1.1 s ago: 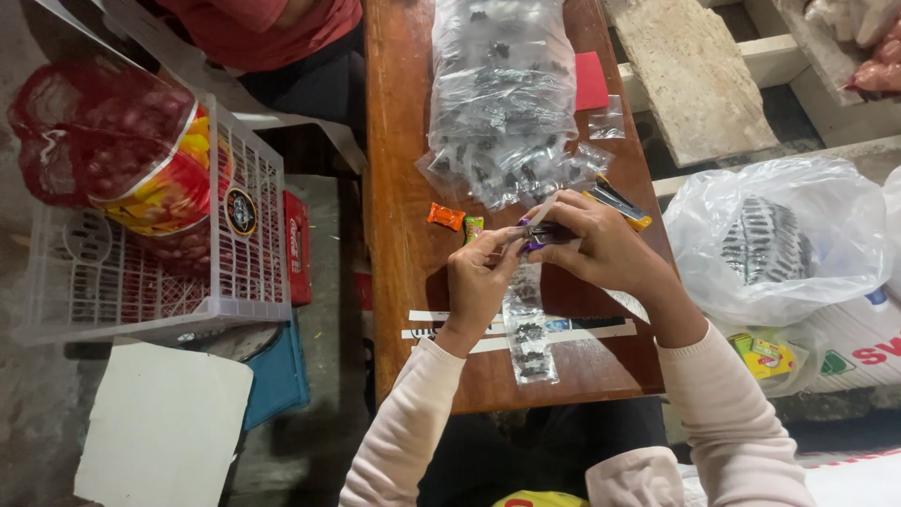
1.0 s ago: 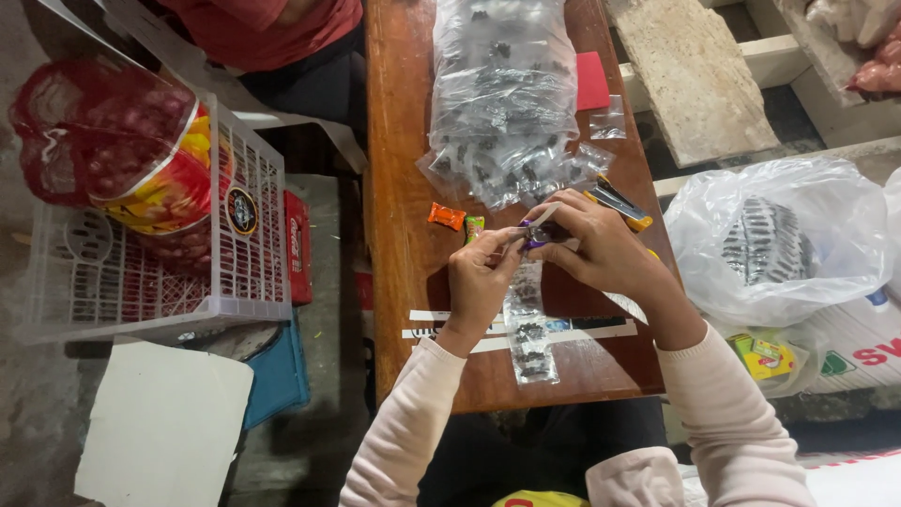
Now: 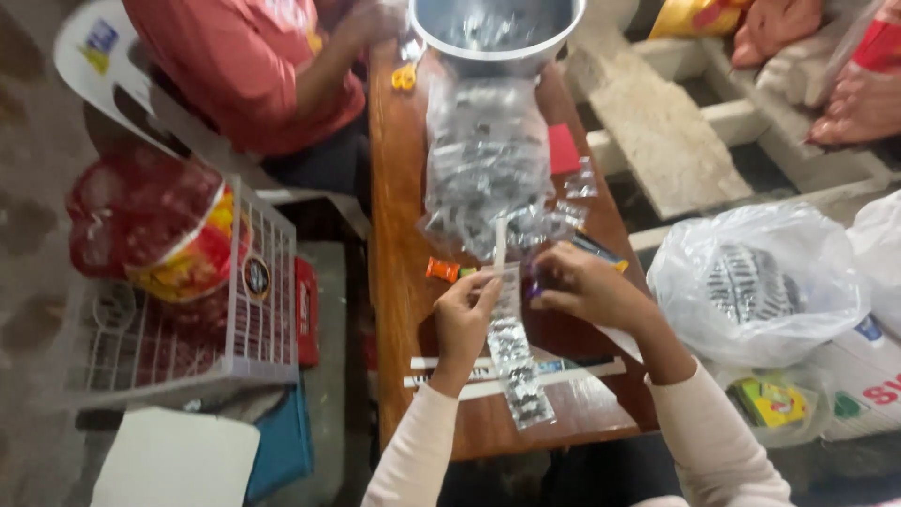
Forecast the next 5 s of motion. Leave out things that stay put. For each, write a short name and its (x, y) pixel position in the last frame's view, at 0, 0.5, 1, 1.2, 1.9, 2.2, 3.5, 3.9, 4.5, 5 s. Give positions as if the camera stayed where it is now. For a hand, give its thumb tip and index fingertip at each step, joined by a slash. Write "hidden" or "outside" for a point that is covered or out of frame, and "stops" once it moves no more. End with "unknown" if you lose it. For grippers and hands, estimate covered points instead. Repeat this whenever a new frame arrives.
cardboard strip with attached clear packets: (510, 335) (524, 343) (543, 364) (548, 358) (446, 322) (440, 322) (447, 326) (451, 332) (461, 329) (470, 331)
purple metal stapler: (535, 283) (549, 295) (561, 305) stops
left hand: (500, 283)/(497, 275) (510, 293)/(507, 285) (525, 291)/(526, 298) (528, 280)/(534, 266) (423, 229)/(446, 209) (420, 241)/(441, 223) (417, 234)/(437, 219) (420, 236)/(446, 218) (434, 240)/(461, 216) (447, 243)/(476, 218)
right hand: (539, 302)/(534, 270) (526, 350)/(515, 291) (532, 361)/(527, 320) (547, 366)/(551, 310) (498, 395)/(490, 348) (482, 408)/(476, 374) (491, 369)/(479, 351) (490, 359)/(476, 331) (493, 353)/(481, 321) (498, 336)/(491, 297)

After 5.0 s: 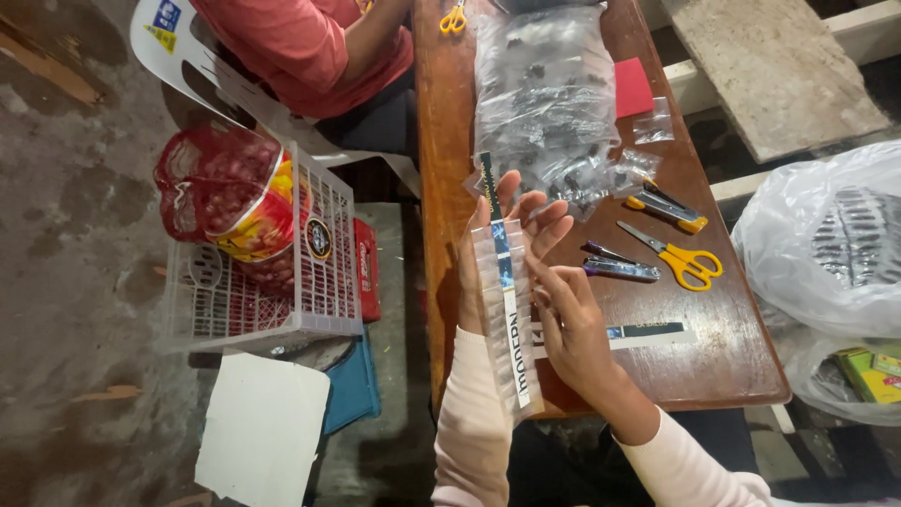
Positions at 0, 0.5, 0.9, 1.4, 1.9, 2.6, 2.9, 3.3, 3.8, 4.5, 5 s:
cardboard strip with attached clear packets: (507, 293) (543, 301) (570, 318) (539, 304) (541, 292) (546, 296) (550, 303) (553, 301) (551, 300) (562, 306) (564, 304)
small clear plastic packet: (652, 121) (652, 121) (652, 121) (652, 121) (652, 121) (647, 121) (555, 228) (559, 229) (555, 232) (563, 233) (579, 198)
left hand: (483, 200)/(513, 172) (537, 199)/(539, 191) (562, 248)/(568, 233) (521, 245)/(521, 229) (514, 237)/(501, 206) (525, 241)/(537, 234) (525, 241)/(542, 227) (527, 229)/(552, 235) (543, 239)/(542, 239) (555, 242)/(556, 227) (561, 255)/(539, 217)
right hand: (537, 298)/(529, 258) (531, 324)/(533, 276) (570, 327)/(555, 293) (629, 282)/(610, 251) (687, 121)/(680, 111) (639, 150)/(634, 132) (575, 226)/(560, 222) (579, 224)/(565, 218) (573, 213)/(563, 221) (578, 225)/(575, 225) (591, 206)/(587, 204)

